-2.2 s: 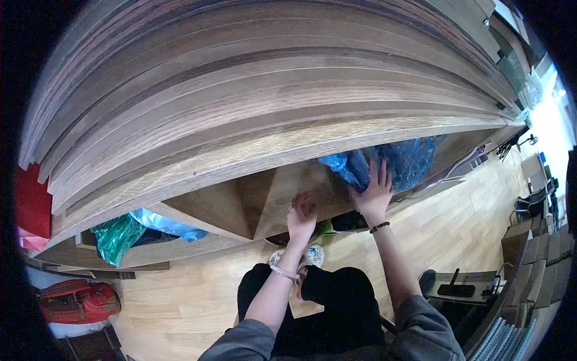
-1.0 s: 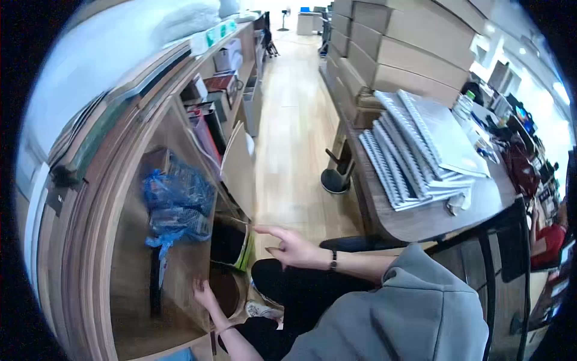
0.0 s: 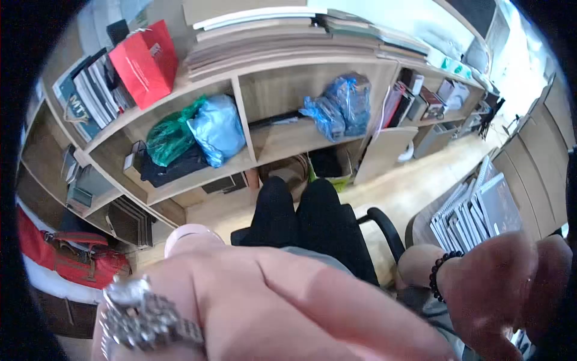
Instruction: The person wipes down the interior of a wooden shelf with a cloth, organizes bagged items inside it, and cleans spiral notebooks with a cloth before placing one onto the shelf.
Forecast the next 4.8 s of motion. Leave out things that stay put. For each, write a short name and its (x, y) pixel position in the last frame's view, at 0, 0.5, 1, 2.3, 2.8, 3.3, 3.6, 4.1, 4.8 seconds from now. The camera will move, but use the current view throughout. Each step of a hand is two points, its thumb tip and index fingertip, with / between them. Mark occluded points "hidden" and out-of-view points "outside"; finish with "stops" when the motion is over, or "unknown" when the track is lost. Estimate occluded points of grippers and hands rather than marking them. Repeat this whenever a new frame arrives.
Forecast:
white cloth: (482, 297) (482, 297) (482, 297) (482, 297) (482, 297) (488, 295) (498, 283) (495, 283) (518, 271)
left hand: outside/(182, 318) outside outside (278, 190)/(266, 193) (359, 182)/(358, 189) (365, 223)/(365, 227) (356, 226)/(360, 228) (452, 211)/(470, 201) (474, 226)/(487, 185)
right hand: (471, 304)/(485, 278) (491, 309)/(499, 293) (330, 264)/(317, 248) (323, 197)/(335, 200) (423, 223)/(422, 217) (479, 290)/(488, 284) (497, 299)/(505, 293) (482, 287)/(486, 293) (519, 293)/(522, 282)

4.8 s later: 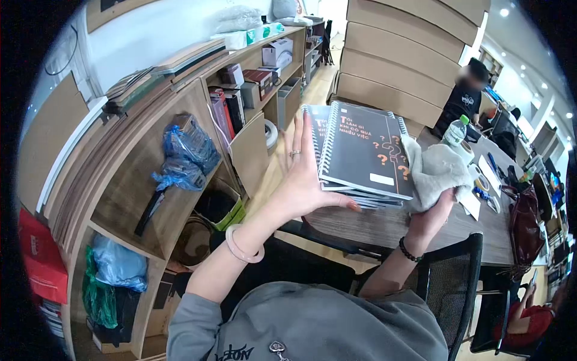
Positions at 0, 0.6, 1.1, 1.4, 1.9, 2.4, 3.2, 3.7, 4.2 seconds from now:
white cloth: (436, 171) (402, 210) (408, 238) (249, 276) (191, 339) (189, 330) (174, 320) (184, 339) outside
gray spiral notebook with orange lettering: (366, 150) (377, 144) (381, 121) (157, 276) (169, 305) (179, 302) (181, 314) (181, 310) (176, 315)
left hand: (346, 184)/(330, 136) (358, 134)/(326, 135) (313, 159)/(346, 149) (165, 317)/(163, 289) (173, 340)/(169, 315) (175, 327)/(181, 308) (168, 335)/(174, 313) (171, 334)/(178, 312) (193, 347)/(186, 317)
right hand: (457, 184)/(451, 169) (420, 189)/(412, 183) (412, 226)/(414, 203) (263, 237)/(251, 216) (204, 342)/(175, 342) (200, 331)/(174, 323) (180, 309)/(159, 302) (201, 330)/(186, 338) (206, 348)/(186, 350)

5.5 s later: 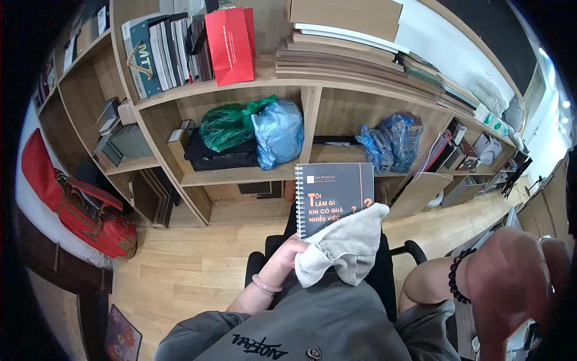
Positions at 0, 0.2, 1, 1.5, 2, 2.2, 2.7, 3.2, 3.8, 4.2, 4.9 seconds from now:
white cloth: (343, 245) (343, 245) (343, 246) (329, 233) (340, 210) (324, 196) (349, 228) (335, 237) (378, 235) (426, 208) (429, 171)
gray spiral notebook with orange lettering: (335, 208) (336, 208) (336, 208) (322, 205) (327, 212) (319, 213) (315, 211) (322, 200) (372, 203) (416, 183) (381, 197)
left hand: (313, 250)/(331, 226) (312, 251)/(331, 227) (312, 251)/(331, 227) (304, 218)/(328, 210) (287, 210)/(317, 209) (282, 209)/(313, 208) (283, 209)/(308, 205) (320, 233)/(327, 217) (357, 224)/(360, 203) (386, 226)/(399, 196) (354, 206)/(374, 184)
right hand: (457, 325)/(475, 282) (456, 335)/(470, 297) (467, 341)/(466, 311) (325, 253)/(324, 226) (331, 219)/(324, 197) (331, 211)/(328, 191) (362, 222)/(358, 209) (344, 236)/(353, 208) (396, 218)/(399, 202) (437, 201)/(435, 191) (403, 202)/(432, 167)

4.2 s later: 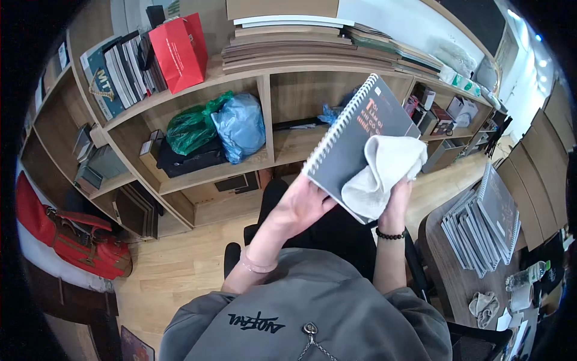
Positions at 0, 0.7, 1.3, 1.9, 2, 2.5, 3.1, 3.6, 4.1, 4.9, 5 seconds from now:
white cloth: (383, 172) (358, 130) (354, 140) (374, 163) (373, 166) (369, 152) (334, 130) (306, 148) (280, 188) (265, 198) (291, 151)
gray spiral notebook with orange lettering: (361, 147) (318, 167) (314, 176) (333, 163) (322, 166) (305, 156) (305, 163) (300, 168) (264, 136) (254, 135) (253, 137)
left hand: (322, 194)/(337, 163) (287, 180)/(311, 155) (285, 191)/(304, 159) (337, 212)/(343, 167) (335, 213)/(339, 166) (277, 160)/(300, 154) (267, 164)/(296, 159) (266, 174)/(289, 168) (225, 164)/(255, 151) (202, 171)/(233, 138) (208, 166)/(237, 136)
right hand: (393, 164)/(391, 154) (337, 167)/(359, 126) (335, 187)/(347, 153) (358, 177)/(367, 149) (359, 179)/(366, 152) (372, 176)/(385, 147) (309, 187)/(315, 139) (300, 195)/(284, 148) (282, 228)/(255, 202) (272, 248)/(242, 216) (277, 223)/(254, 182)

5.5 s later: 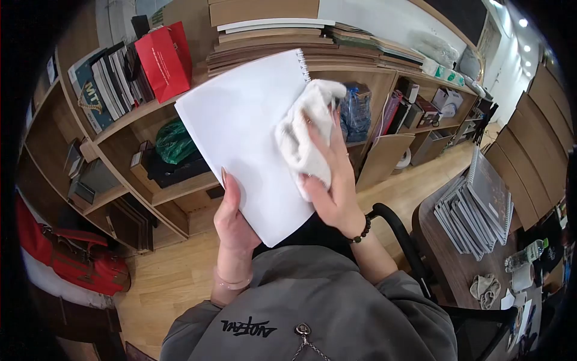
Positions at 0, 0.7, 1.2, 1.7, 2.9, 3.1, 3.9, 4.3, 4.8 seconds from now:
white cloth: (308, 132) (339, 132) (310, 135) (284, 174) (393, 151) (340, 150) (300, 135) (335, 186) (329, 189)
gray spiral notebook with orange lettering: (255, 144) (290, 161) (290, 167) (268, 143) (289, 156) (283, 157) (281, 157) (280, 174) (290, 148)
left hand: (217, 178)/(241, 147) (250, 179)/(273, 161) (273, 189)/(288, 169) (257, 172)/(281, 163) (247, 164)/(276, 152) (247, 167)/(275, 149) (245, 156)/(275, 144) (266, 176)/(276, 173) (284, 146)/(291, 148)
right hand: (299, 192)/(290, 148) (307, 187)/(308, 141) (306, 189)/(300, 142) (272, 215)/(285, 159) (382, 159)/(392, 148) (328, 197)/(337, 164) (317, 173)/(305, 147) (351, 192)/(341, 185) (348, 190)/(335, 187)

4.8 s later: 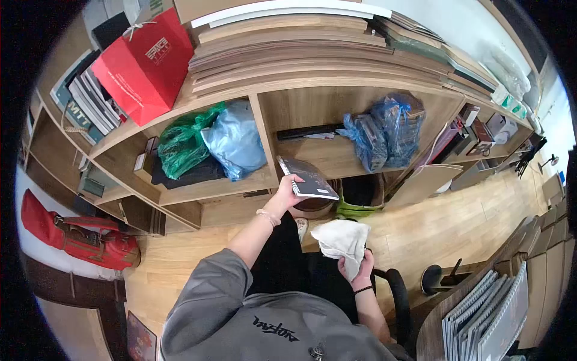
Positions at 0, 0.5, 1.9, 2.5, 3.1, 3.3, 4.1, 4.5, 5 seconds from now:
white cloth: (343, 242) (340, 239) (334, 244) (339, 248) (336, 287) (308, 289) (248, 301) (250, 299) (229, 325)
gray spiral notebook with orange lettering: (307, 179) (301, 158) (295, 160) stops
gray spiral notebook with orange lettering: (505, 320) (505, 320) (505, 320) (530, 313) (285, 275) (277, 290) (281, 287) (268, 284) (255, 286)
left hand: (300, 178)/(309, 178) (310, 162)/(300, 147) (484, 341)/(496, 310) (513, 346)/(526, 328) (231, 273)/(273, 270) (225, 278)/(269, 276) (224, 281)/(260, 265) (217, 278)/(257, 273) (201, 281)/(254, 279)
right hand: (364, 249)/(352, 240) (363, 242)/(348, 235) (364, 268)/(352, 258) (367, 271)/(352, 260) (343, 297)/(340, 276) (312, 305)/(320, 287) (260, 327)/(237, 312) (270, 324)/(244, 309) (265, 340)/(235, 332)

